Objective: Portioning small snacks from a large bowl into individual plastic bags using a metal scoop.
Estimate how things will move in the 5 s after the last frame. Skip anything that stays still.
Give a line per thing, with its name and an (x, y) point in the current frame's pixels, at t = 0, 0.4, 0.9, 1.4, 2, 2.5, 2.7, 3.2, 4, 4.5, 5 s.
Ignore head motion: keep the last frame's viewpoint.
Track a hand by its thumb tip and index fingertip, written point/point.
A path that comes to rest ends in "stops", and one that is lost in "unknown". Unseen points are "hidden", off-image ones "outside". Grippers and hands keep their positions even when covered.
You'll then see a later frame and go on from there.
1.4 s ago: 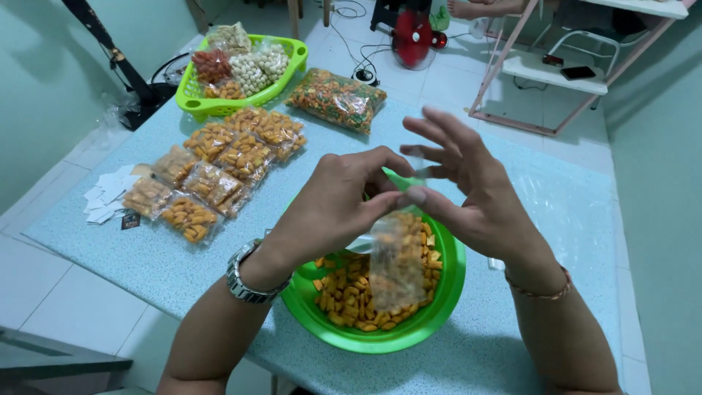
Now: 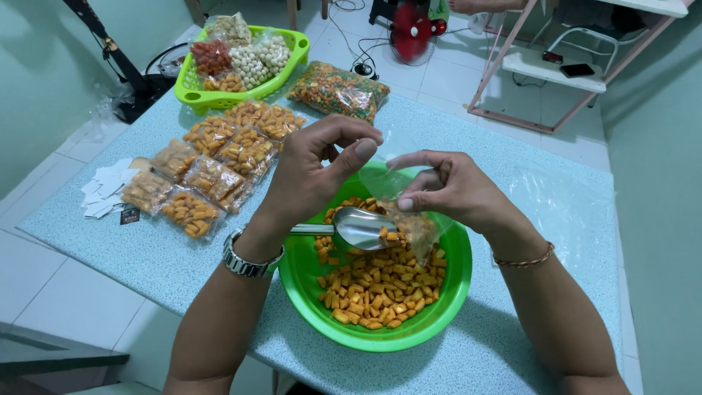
small clear plastic bag: (404, 203) (409, 206) (421, 222) (418, 218) (419, 238) (420, 227) (416, 226) (403, 203) (427, 184) (433, 181) (412, 194)
metal scoop: (355, 228) (355, 228) (355, 228) (355, 228) (355, 228) (355, 228) (355, 228) (355, 228) (364, 226) (350, 232) (336, 237)
left hand: (372, 143)/(381, 138) (383, 166)/(391, 157) (382, 183)/(397, 173) (366, 179)/(371, 115) (372, 248)/(401, 234) (374, 248)/(400, 245) (375, 252)/(401, 248) (381, 226)/(410, 220) (335, 215)/(336, 215) (344, 220)/(357, 212) (321, 222)/(319, 217)
right hand: (398, 208)/(389, 167) (397, 208)/(391, 165) (402, 215)/(390, 172) (413, 213)/(398, 163) (420, 223)/(384, 180) (417, 192)/(378, 187) (430, 180)/(391, 176) (426, 235)/(392, 158) (453, 224)/(428, 149) (450, 218)/(427, 147) (433, 229)/(404, 162)

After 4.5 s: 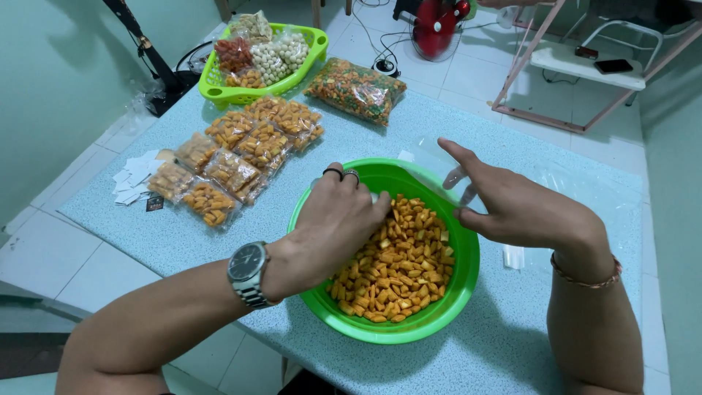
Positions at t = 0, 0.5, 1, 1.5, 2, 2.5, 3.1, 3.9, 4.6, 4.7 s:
small clear plastic bag: (441, 179) (420, 191) (416, 191) (420, 192) (441, 185) (424, 203) (415, 219) (393, 220) stops
metal scoop: (355, 226) (342, 230) (355, 240) (378, 230) (371, 224) (299, 208) (310, 210) (323, 215) (318, 198) (322, 203)
left hand: (352, 214)/(365, 207) (329, 216)/(328, 211) (336, 263)/(343, 230) (379, 263)/(388, 215) (362, 260)/(362, 207) (286, 249)/(297, 176) (290, 248)/(309, 179) (305, 252)/(320, 180) (301, 234)/(309, 163) (304, 238)/(315, 165)
right hand: (456, 216)/(436, 143) (439, 226)/(412, 159) (438, 232)/(407, 157) (442, 230)/(409, 159) (463, 233)/(434, 145) (449, 238)/(410, 162) (436, 246)/(390, 184) (402, 242)/(363, 175) (398, 231)/(371, 158) (396, 235)/(368, 162)

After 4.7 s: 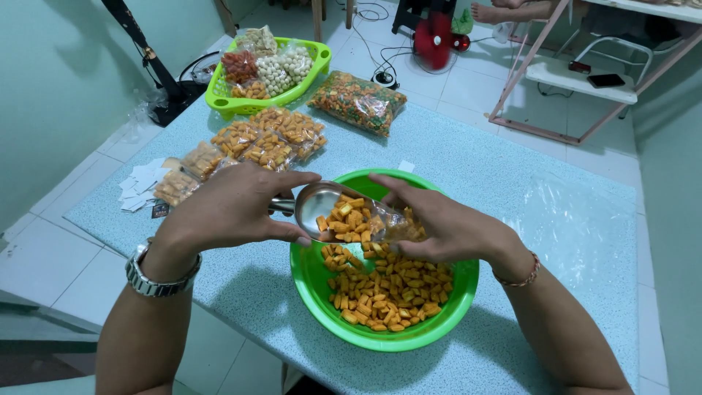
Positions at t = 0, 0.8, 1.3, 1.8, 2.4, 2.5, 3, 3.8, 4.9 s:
small clear plastic bag: (397, 225) (425, 243) (421, 244) (427, 246) (425, 250) (425, 250) (426, 251) (427, 252) (434, 217)
metal scoop: (328, 212) (341, 213) (343, 211) (356, 216) (346, 214) (345, 215) (344, 213) (346, 216) (310, 221)
left hand: (310, 246)/(321, 176) (322, 246)/(339, 179) (324, 244)/(341, 178) (336, 251)/(359, 181) (321, 249)/(349, 183) (322, 250)/(349, 184) (322, 252)/(345, 183) (323, 252)/(347, 180) (290, 263)/(300, 181)
right hand: (398, 244)/(372, 173) (403, 207)/(382, 171) (399, 220)/(382, 201) (398, 205)/(409, 242) (415, 254)/(373, 225) (413, 256)/(371, 226) (414, 258)/(369, 231) (417, 258)/(375, 233) (440, 222)/(403, 173)

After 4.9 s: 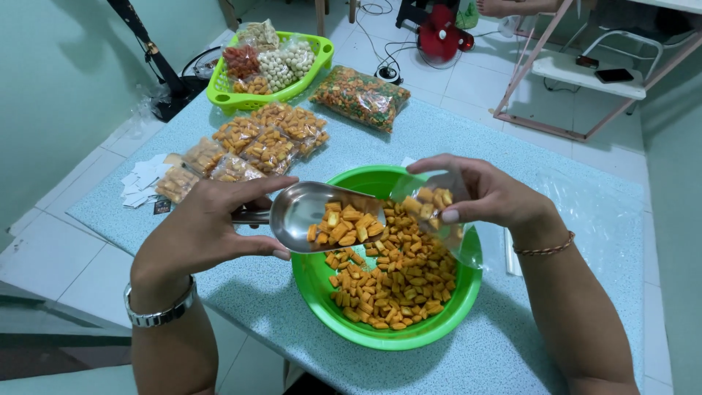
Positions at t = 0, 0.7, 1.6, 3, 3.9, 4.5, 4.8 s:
small clear plastic bag: (437, 214) (457, 198) (448, 201) (412, 219) (477, 238) (465, 286) (461, 281)
metal scoop: (310, 217) (337, 252) (353, 248) (368, 242) stops
left hand: (290, 259)/(301, 177) (312, 288)/(332, 219) (334, 282)/(345, 222) (412, 185)/(408, 187) (420, 242)/(433, 236) (400, 312)/(438, 290) (382, 272)/(420, 279)
right hand: (442, 219)/(405, 168) (464, 200)/(447, 135) (451, 201)/(437, 156) (404, 238)/(388, 201) (540, 257)/(512, 233) (526, 292)/(513, 261) (504, 309)/(540, 258)

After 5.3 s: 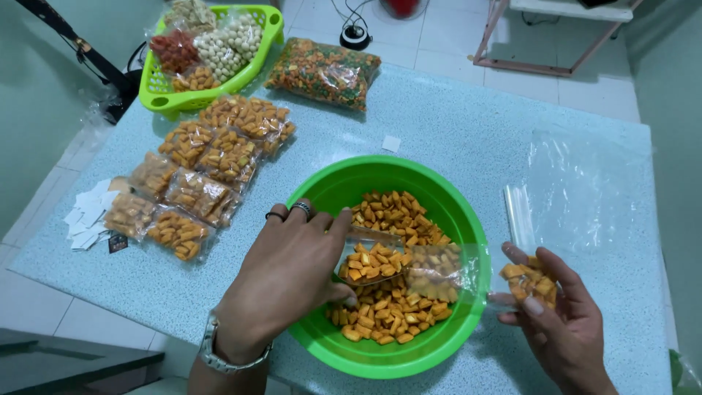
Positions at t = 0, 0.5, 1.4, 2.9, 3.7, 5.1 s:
small clear plastic bag: (483, 276) (480, 283) (484, 285) (463, 301) (476, 313) (475, 328)
metal scoop: (362, 258) (360, 253) (388, 268) (348, 257) (387, 275) (377, 274)
left hand: (350, 302)/(347, 215) (349, 290)/(345, 226) (363, 313)/(383, 219) (314, 314)/(357, 193) (338, 332)/(394, 206) (436, 344)/(448, 338)
right hand: (525, 306)/(536, 255) (512, 301)/(524, 250) (512, 307)/(525, 256) (536, 344)/(503, 283) (543, 350)/(509, 286) (547, 370)/(523, 296)

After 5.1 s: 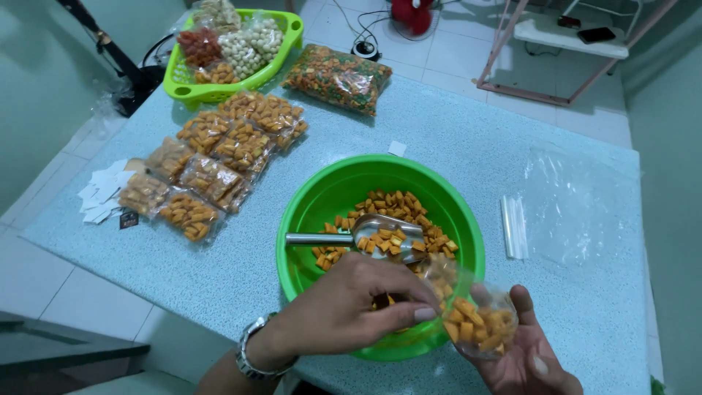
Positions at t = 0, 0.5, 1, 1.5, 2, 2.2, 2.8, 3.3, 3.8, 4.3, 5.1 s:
small clear plastic bag: (469, 311) (422, 217) (411, 222) (396, 217) (399, 200) (393, 206) (381, 196) stops
left hand: (434, 315)/(445, 312) (360, 216)/(363, 207) (353, 208)/(357, 199) (361, 197)/(370, 189) (395, 240)/(388, 191) (387, 220)/(380, 207) (378, 226)/(374, 201) (383, 215)/(372, 186) (377, 215)/(369, 201) (382, 216)/(372, 198) (382, 236)/(383, 182)
right hand: (534, 355)/(515, 289) (471, 221)/(439, 159) (440, 249)/(396, 190) (408, 250)/(367, 211) (395, 249)/(367, 194) (395, 249)/(369, 194) (388, 228)/(368, 189) (389, 218)/(374, 182) (399, 196)/(386, 184) (405, 187)/(389, 178) (383, 220)/(368, 176)

